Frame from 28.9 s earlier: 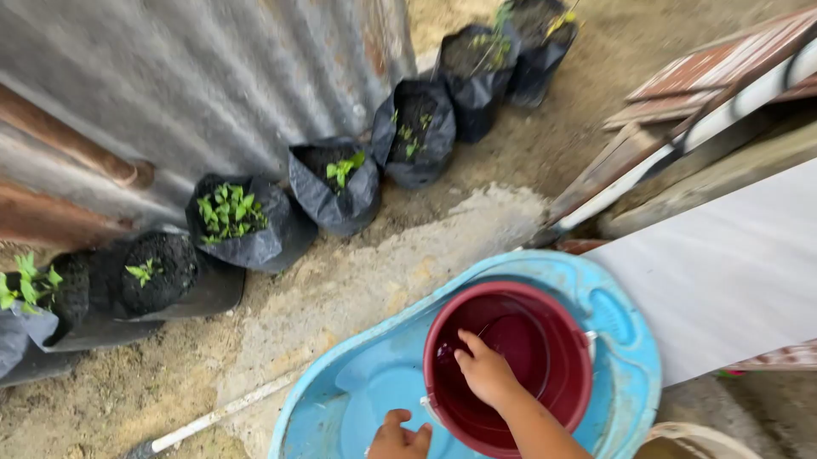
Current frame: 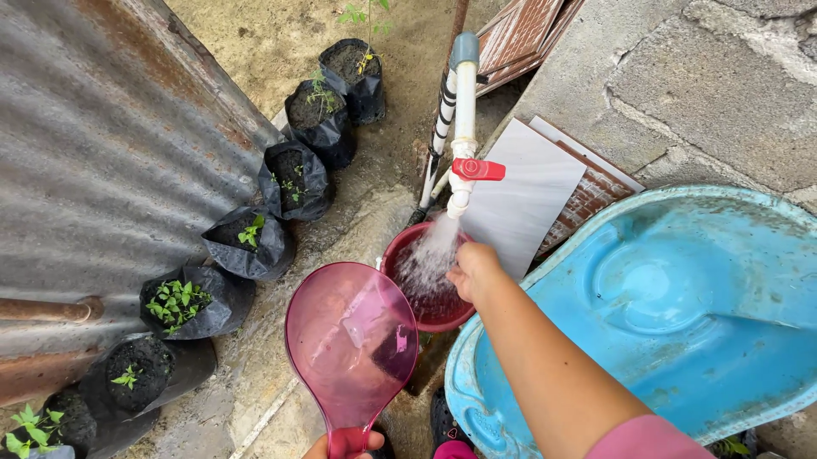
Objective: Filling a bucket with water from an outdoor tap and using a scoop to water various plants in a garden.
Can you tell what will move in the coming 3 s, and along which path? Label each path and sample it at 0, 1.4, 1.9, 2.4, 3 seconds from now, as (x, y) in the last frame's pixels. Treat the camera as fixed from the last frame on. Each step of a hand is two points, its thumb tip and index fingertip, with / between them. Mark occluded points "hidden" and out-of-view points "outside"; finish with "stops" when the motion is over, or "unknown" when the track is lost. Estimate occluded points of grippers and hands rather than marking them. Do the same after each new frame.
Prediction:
translucent pink water scoop: hidden hidden hidden (342, 323) (363, 285)
right hand: (461, 251)/(453, 240) (471, 216)/(471, 159) (459, 185)/(486, 176) (457, 186)/(481, 168) (453, 187)/(475, 161)

